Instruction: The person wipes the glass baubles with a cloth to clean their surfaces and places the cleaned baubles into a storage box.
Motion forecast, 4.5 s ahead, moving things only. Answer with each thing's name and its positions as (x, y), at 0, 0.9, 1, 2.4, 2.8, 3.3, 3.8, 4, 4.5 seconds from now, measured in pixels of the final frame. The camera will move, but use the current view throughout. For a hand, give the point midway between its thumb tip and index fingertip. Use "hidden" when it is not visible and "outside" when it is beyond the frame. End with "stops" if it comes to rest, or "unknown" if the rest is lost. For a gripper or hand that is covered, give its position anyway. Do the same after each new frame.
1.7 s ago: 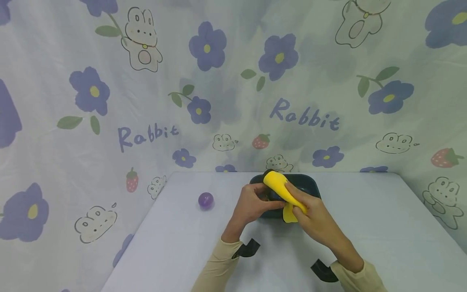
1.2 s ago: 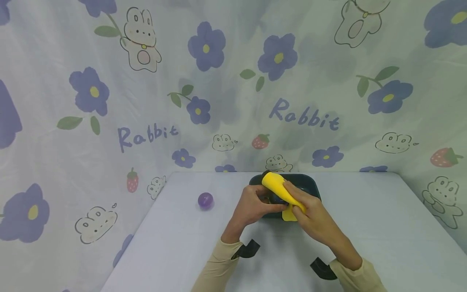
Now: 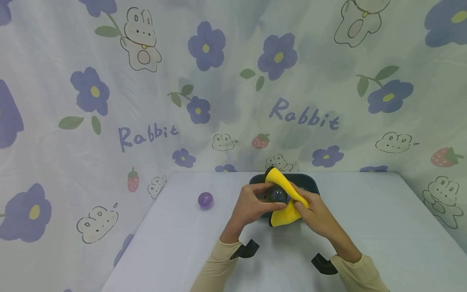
blue glass bauble: (278, 195) (271, 188) (271, 188) (276, 197) (276, 194) (274, 191) (270, 187) stops
left hand: (274, 196) (268, 188) (267, 187) (275, 199) (273, 196) (271, 193) (266, 187) (264, 185) (267, 192)

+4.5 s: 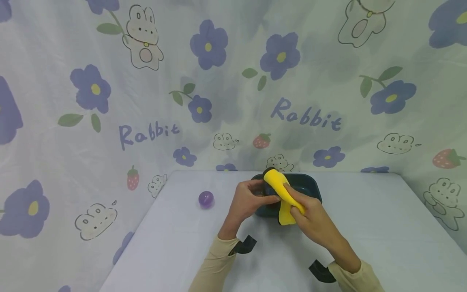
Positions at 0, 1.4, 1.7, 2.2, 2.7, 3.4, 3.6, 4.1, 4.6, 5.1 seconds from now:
blue glass bauble: (269, 190) (277, 194) (275, 191) (272, 187) (270, 187) (270, 194) (272, 195) (278, 196) (276, 192) (271, 187)

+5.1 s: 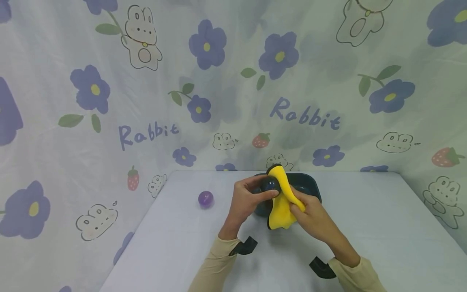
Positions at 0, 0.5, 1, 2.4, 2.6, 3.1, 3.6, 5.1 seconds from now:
left hand: (266, 185) (266, 188) (273, 197) (267, 187) (265, 186) (265, 188) (271, 196) (266, 186)

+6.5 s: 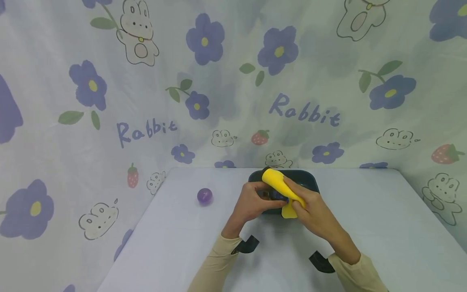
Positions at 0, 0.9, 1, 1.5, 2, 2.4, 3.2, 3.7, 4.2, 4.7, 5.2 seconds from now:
yellow cleaning cloth: (285, 190) (291, 192) (291, 193) (287, 197) (285, 198) (286, 196) (290, 192) (290, 198) (291, 199) (302, 186) (329, 165)
blue glass bauble: (277, 194) (279, 193) (278, 193) (275, 188) (273, 186) (270, 188) (276, 190) (277, 189) (276, 187) (280, 186) (288, 185)
left hand: (275, 199) (275, 195) (274, 194) (271, 189) (269, 184) (268, 189) (275, 194) (273, 192) (272, 189) (272, 188) (279, 185)
right hand: (283, 190) (285, 190) (285, 190) (282, 192) (282, 195) (283, 192) (285, 189) (284, 191) (286, 193) (305, 181) (337, 164)

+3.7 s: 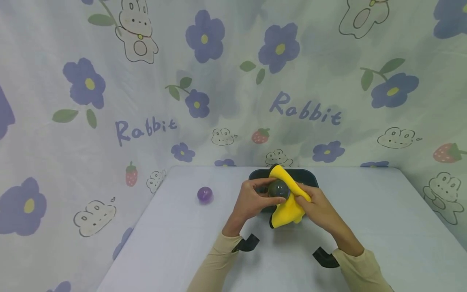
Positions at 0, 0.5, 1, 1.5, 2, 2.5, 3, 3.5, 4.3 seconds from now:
yellow cleaning cloth: (290, 197) (291, 198) (303, 185) (330, 165) (339, 164) (340, 164) (340, 164) (339, 164) (331, 166)
blue glass bauble: (278, 190) (277, 188) (282, 186) (291, 185) (299, 186) (305, 190) (307, 192) (308, 194) (298, 197)
left hand: (273, 191) (272, 188) (272, 187) (280, 184) (288, 186) (294, 190) (300, 197) (302, 198) (223, 175)
right hand: (285, 191) (287, 193) (305, 180) (338, 163) (348, 161) (349, 161) (349, 161) (348, 161) (340, 163)

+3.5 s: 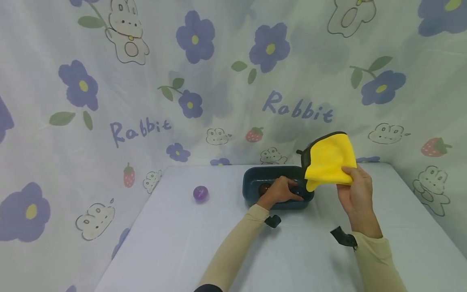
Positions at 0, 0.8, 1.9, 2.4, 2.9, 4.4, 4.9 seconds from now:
yellow cleaning cloth: (329, 161) (322, 163) (319, 164) (317, 165) (313, 166) (290, 177) (283, 183)
blue glass bauble: (298, 191) (285, 193) (285, 193) (285, 193) (285, 193) hidden hidden
purple glass bauble: (201, 194) hidden (201, 193) (201, 194) (213, 195) (262, 184) (267, 187)
left hand: (295, 195) (217, 174) (191, 192) (193, 194) (205, 194) (256, 186) (263, 189)
right hand: (338, 158) (330, 159) (327, 161) (325, 161) (319, 163) (294, 173) (283, 177)

